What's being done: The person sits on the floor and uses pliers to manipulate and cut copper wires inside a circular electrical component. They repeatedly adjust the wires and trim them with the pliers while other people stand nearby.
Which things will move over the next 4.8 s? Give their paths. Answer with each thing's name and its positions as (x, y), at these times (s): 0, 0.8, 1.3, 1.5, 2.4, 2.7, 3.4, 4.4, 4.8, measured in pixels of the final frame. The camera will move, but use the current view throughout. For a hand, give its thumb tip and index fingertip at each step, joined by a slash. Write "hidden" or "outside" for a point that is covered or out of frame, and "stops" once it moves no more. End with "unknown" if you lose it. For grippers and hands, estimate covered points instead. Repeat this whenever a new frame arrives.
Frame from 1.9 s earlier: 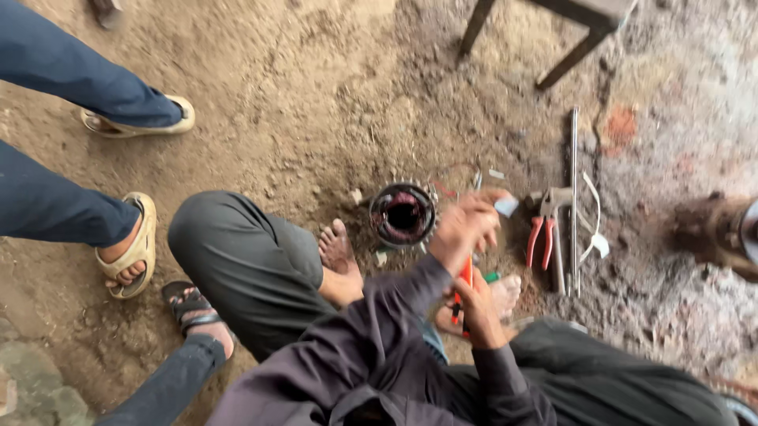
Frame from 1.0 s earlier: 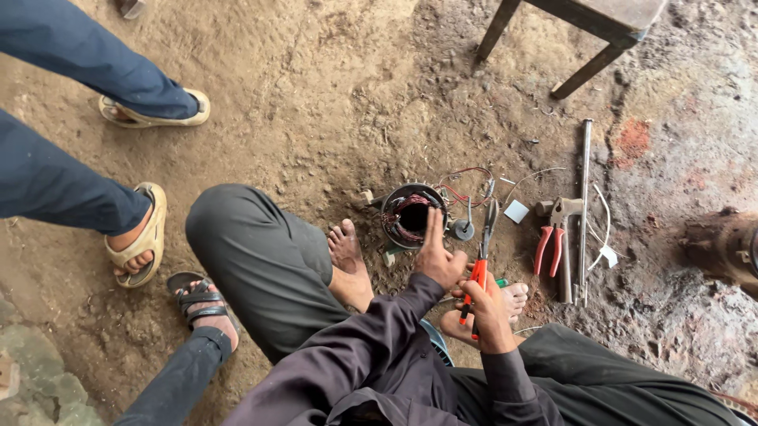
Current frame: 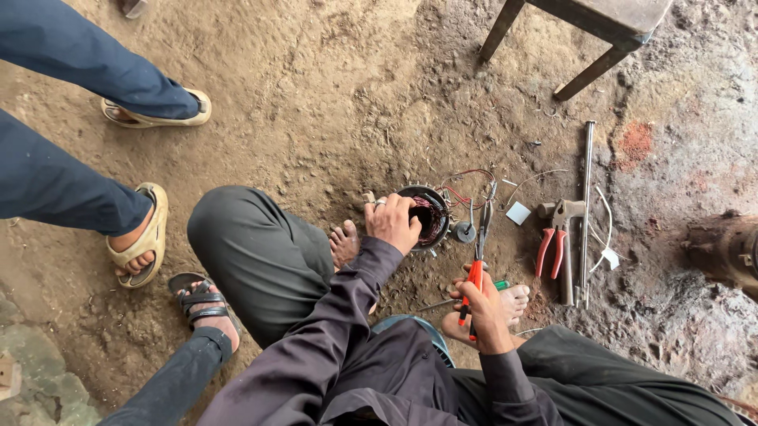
orange-handled cutting pliers: (477, 265) (476, 261) (474, 264) (472, 265) (438, 274) (436, 272) (437, 271) (445, 284) (448, 277)
left hand: (414, 219)/(409, 205) (435, 242)/(432, 234) (422, 220)/(413, 212) (423, 223)/(413, 216) (410, 242)/(411, 222) (411, 242)/(410, 221) (409, 242)/(408, 224) (421, 220)/(407, 217) (403, 217)/(394, 219)
right hand: (463, 283)/(465, 266) (462, 285)/(464, 267) (461, 285)/(462, 267) (460, 289)/(459, 269) (432, 297)/(431, 284) (431, 294)/(431, 279) (435, 286)/(440, 280) (436, 302)/(433, 290) (441, 296)/(438, 284)

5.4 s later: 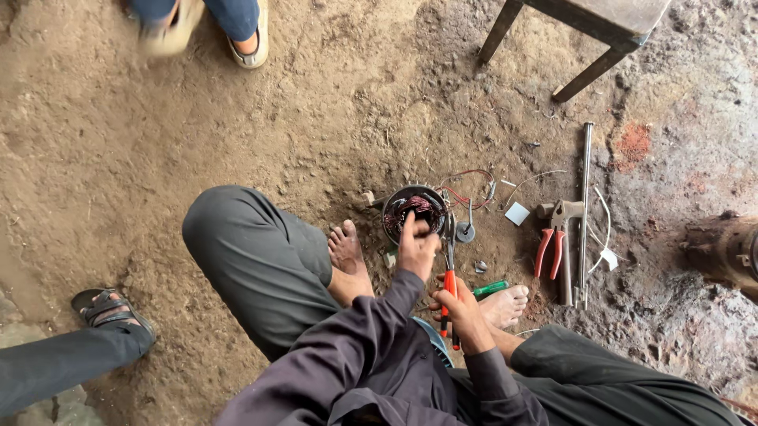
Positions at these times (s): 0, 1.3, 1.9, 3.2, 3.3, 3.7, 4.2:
orange-handled cutting pliers: (450, 273) (476, 268) (447, 282) (421, 273) (424, 279) (449, 279) (462, 271)
left hand: (435, 233)/(410, 210) (414, 201)/(409, 203) (408, 212)/(406, 217) (407, 218)/(405, 218) (410, 222)/(401, 221) (405, 219)/(394, 217) (425, 232)/(412, 210)
right hand: (438, 293)/(437, 278) (461, 282)/(463, 267) (437, 308)/(435, 287) (417, 288)/(416, 281) (413, 295)/(417, 281) (435, 295)/(439, 279) (445, 289)/(451, 268)

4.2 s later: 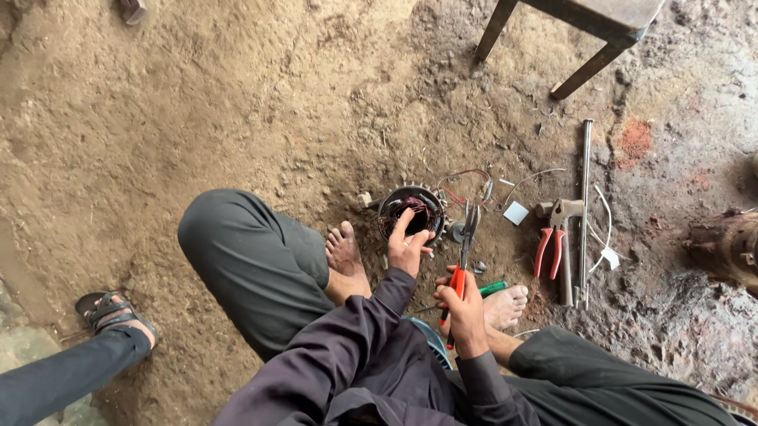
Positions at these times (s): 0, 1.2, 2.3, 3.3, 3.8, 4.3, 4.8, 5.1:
orange-handled cutting pliers: (461, 271) (486, 265) (464, 273) (519, 267) (514, 260) (507, 259) (506, 263) (505, 265)
left hand: (423, 232)/(411, 211) (426, 235)/(408, 201) (455, 178)/(459, 184) (435, 229)/(426, 174) (464, 200)/(431, 182) (449, 192)/(441, 162) (423, 216)/(368, 192) (395, 202)/(383, 196)
right hand: (444, 289)/(449, 268) (469, 280)/(473, 264) (450, 305)/(456, 270) (498, 283)/(497, 260) (495, 277)/(495, 254) (488, 277)/(488, 254) stops

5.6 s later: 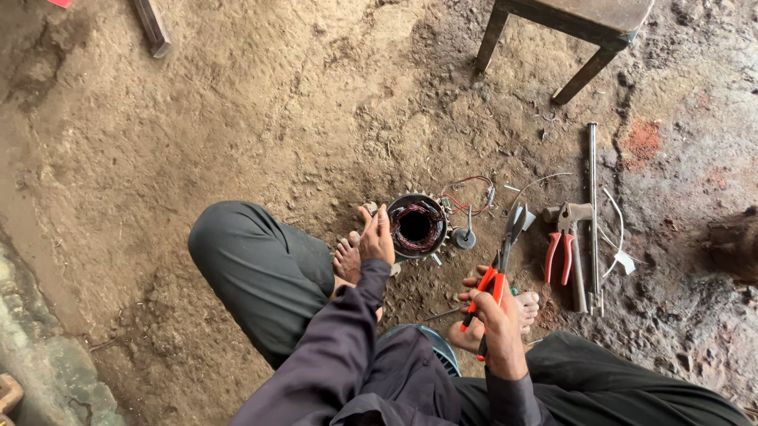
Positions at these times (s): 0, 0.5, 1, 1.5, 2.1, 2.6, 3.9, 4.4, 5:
orange-handled cutting pliers: (496, 272) (489, 273) (483, 273) (439, 288) (437, 274) (438, 270) (461, 272) (469, 270) (510, 274)
left hand: (377, 211)/(377, 201) (415, 227)/(415, 205) (413, 230)/(415, 218) (411, 236)/(413, 220) (410, 233)/(411, 220) (409, 234)/(411, 221) (435, 242)/(421, 219) (459, 238)/(446, 202) (452, 242)/(413, 211)
right hand: (480, 291)/(479, 268) (472, 294)/(473, 270) (467, 293)/(469, 270) (430, 309)/(434, 290) (430, 292)/(432, 275) (432, 283)/(432, 276) (446, 287)/(456, 267) (454, 286)/(462, 268) (489, 285)/(498, 269)

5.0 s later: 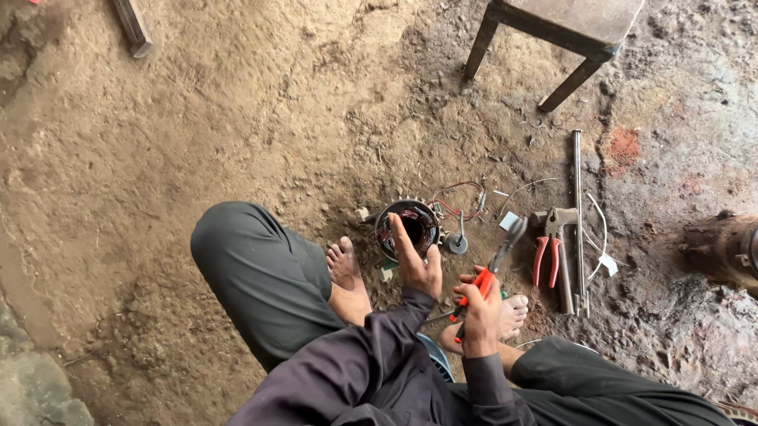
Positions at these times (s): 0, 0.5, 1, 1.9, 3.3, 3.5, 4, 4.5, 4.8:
orange-handled cutting pliers: (488, 273) (492, 270) (449, 275) (444, 274) (424, 284) (423, 282) (425, 280) (419, 277) (418, 275)
left hand: (431, 244)/(393, 213) (460, 256)/(473, 225) (385, 212)/(381, 196) (395, 240)/(400, 224) (388, 237)/(394, 220) (389, 239)/(395, 224) stops
right hand: (468, 284)/(476, 269) (473, 280)/(482, 263) (434, 289)/(444, 267) (431, 289)/(442, 268) (416, 300)/(419, 289) (417, 299)/(421, 286) (418, 295)/(419, 285) (412, 292)/(410, 285) (410, 284)/(410, 284)

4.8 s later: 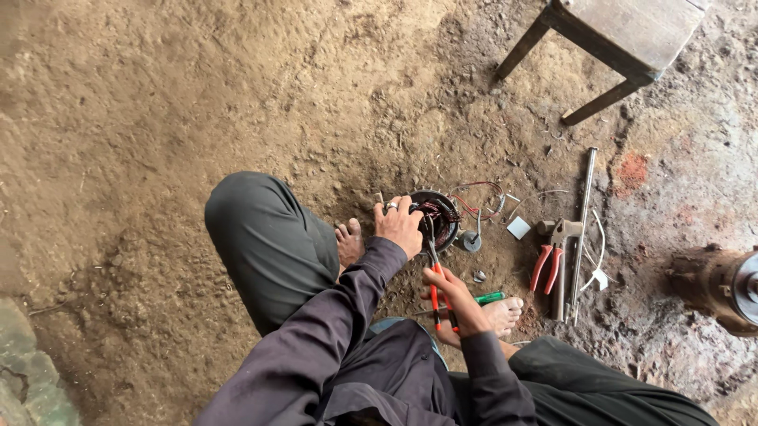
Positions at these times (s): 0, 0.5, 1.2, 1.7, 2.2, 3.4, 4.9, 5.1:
orange-handled cutting pliers: (437, 269) (438, 266) (435, 273) (445, 272) (443, 268) (455, 275) (478, 269) (492, 270)
left hand: (414, 231)/(417, 218) (413, 232)/(418, 216) (414, 230)/(418, 217) (414, 232)/(416, 216) (414, 231)/(416, 215) (421, 225)/(411, 213) (441, 230)/(429, 207) (490, 238)/(481, 217)
right hand: (430, 276)/(426, 276) (434, 305)/(437, 302) (427, 300)/(425, 297) (438, 320)/(436, 301) (443, 300)/(440, 299) (453, 309)/(451, 308) (472, 304)/(462, 293) (480, 299)/(470, 296)

